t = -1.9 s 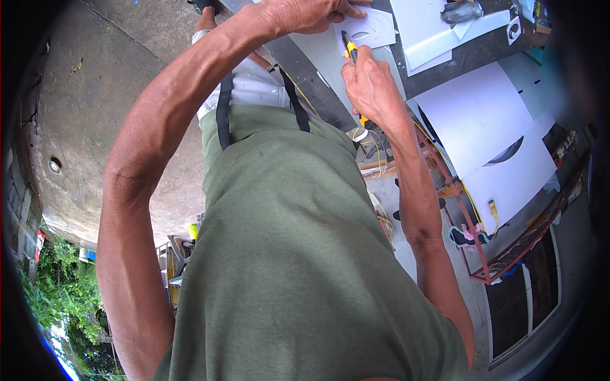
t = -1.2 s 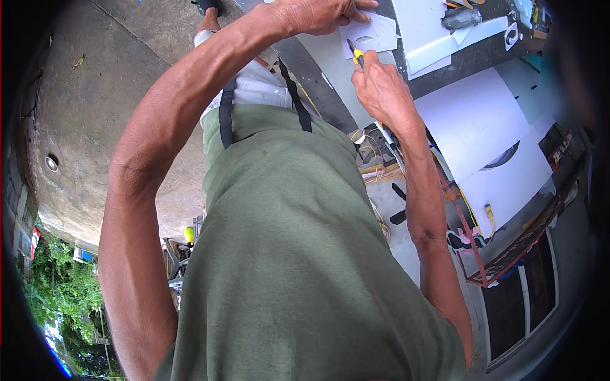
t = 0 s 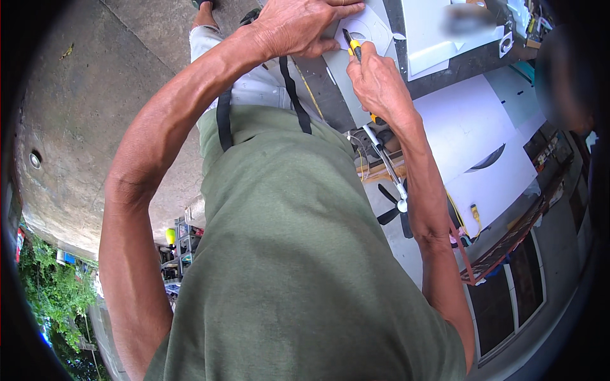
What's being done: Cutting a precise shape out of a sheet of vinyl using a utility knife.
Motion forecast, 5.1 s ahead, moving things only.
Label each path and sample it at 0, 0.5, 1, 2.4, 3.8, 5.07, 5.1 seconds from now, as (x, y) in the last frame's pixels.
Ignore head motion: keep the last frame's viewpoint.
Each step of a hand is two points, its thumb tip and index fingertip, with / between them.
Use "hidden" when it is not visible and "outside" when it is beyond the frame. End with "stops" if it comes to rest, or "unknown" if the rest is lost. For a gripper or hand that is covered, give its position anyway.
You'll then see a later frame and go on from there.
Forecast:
yellow and black utility knife: (362, 70) (365, 72) (375, 63) (363, 67) (365, 78) (364, 69) (364, 69)
left hand: (327, 43)/(359, 5) (323, 39)/(364, 4) (322, 21)/outside (321, 21)/(368, 6) (325, 23)/(366, 14) (343, 9)/(367, 4) (342, 9)/(367, 4)
right hand: (350, 61)/(364, 63) (358, 63)/(369, 66) (359, 40)/(364, 53) (353, 62)/(364, 66) (358, 70)/(370, 73) (353, 59)/(363, 63) (353, 59)/(363, 63)

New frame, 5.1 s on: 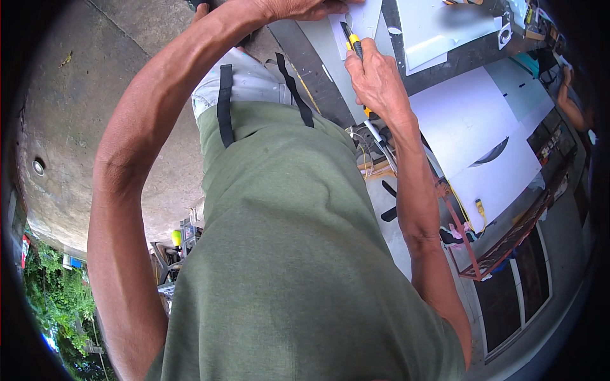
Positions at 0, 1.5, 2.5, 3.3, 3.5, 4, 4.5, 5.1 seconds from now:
yellow and black utility knife: (361, 65) (359, 63) (358, 69) (359, 73) (360, 73) (373, 77) (376, 68) (374, 66)
left hand: (336, 6)/(361, 0) (336, 9)/(358, 2) (335, 11)/(358, 4) (335, 11)/(358, 2) (334, 12)/(358, 4) (338, 19)/(359, 0) (341, 58)/(368, 10) (340, 58)/(361, 9)
right hand: (350, 56)/(360, 59) (349, 58)/(361, 62) (351, 65)/(362, 69) (352, 73)/(364, 75) (355, 72)/(365, 75) (363, 73)/(371, 80) (366, 59)/(375, 66) (365, 58)/(373, 65)

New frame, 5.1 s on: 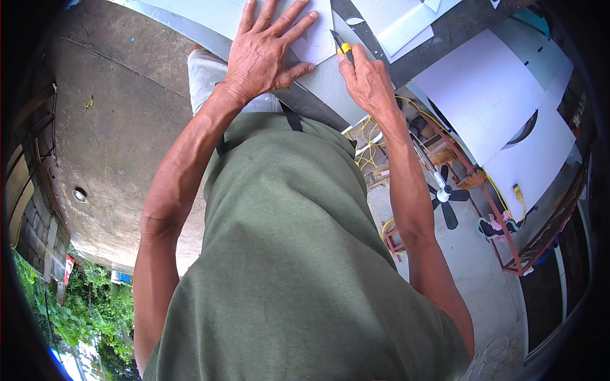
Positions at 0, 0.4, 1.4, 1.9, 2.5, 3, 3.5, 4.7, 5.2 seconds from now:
yellow and black utility knife: (353, 63) (348, 63) (347, 67) (345, 71) (356, 62) (354, 66) (352, 71) (352, 77) (353, 77)
small white vinyl piece with cutout: (312, 31) (312, 31) (312, 32) (311, 29) (309, 50) hidden hidden (309, 52) (311, 54)
left hand: (311, 66)/(314, 11) (311, 66)/(313, 11) (309, 66)/(312, 12) (310, 66)/(313, 12) (301, 74)/(321, 24) unknown
right hand: (340, 57)/(353, 62) (335, 59)/(349, 62) (336, 64)/(350, 67) (335, 70)/(348, 74) (351, 63)/(364, 60) (347, 68)/(359, 67) (346, 73)/(358, 73) (345, 78)/(357, 80) (345, 77)/(358, 79)

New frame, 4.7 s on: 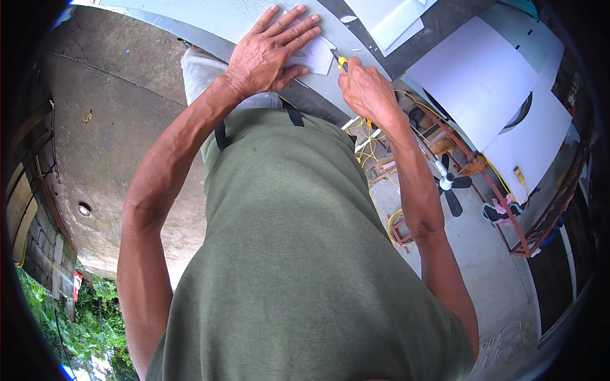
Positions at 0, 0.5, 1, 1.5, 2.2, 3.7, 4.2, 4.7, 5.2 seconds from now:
yellow and black utility knife: (350, 73) (350, 73) (347, 75) (347, 80) (346, 84) (344, 88) (345, 87) (354, 75) (346, 76)
small white vinyl piece with cutout: (307, 51) (309, 54) (309, 55) (310, 56) (311, 57) (312, 67) (313, 62) (320, 57) hidden
left hand: (310, 72)/(325, 29) (310, 75)/(321, 41) (310, 75)/(320, 41) unknown
right hand: (343, 74)/(355, 76) (343, 74)/(355, 75) (339, 75)/(352, 79) (340, 80)/(352, 84) (337, 82)/(351, 88) (337, 87)/(348, 91) (336, 84)/(345, 91) (346, 73)/(357, 75) (338, 75)/(349, 80)

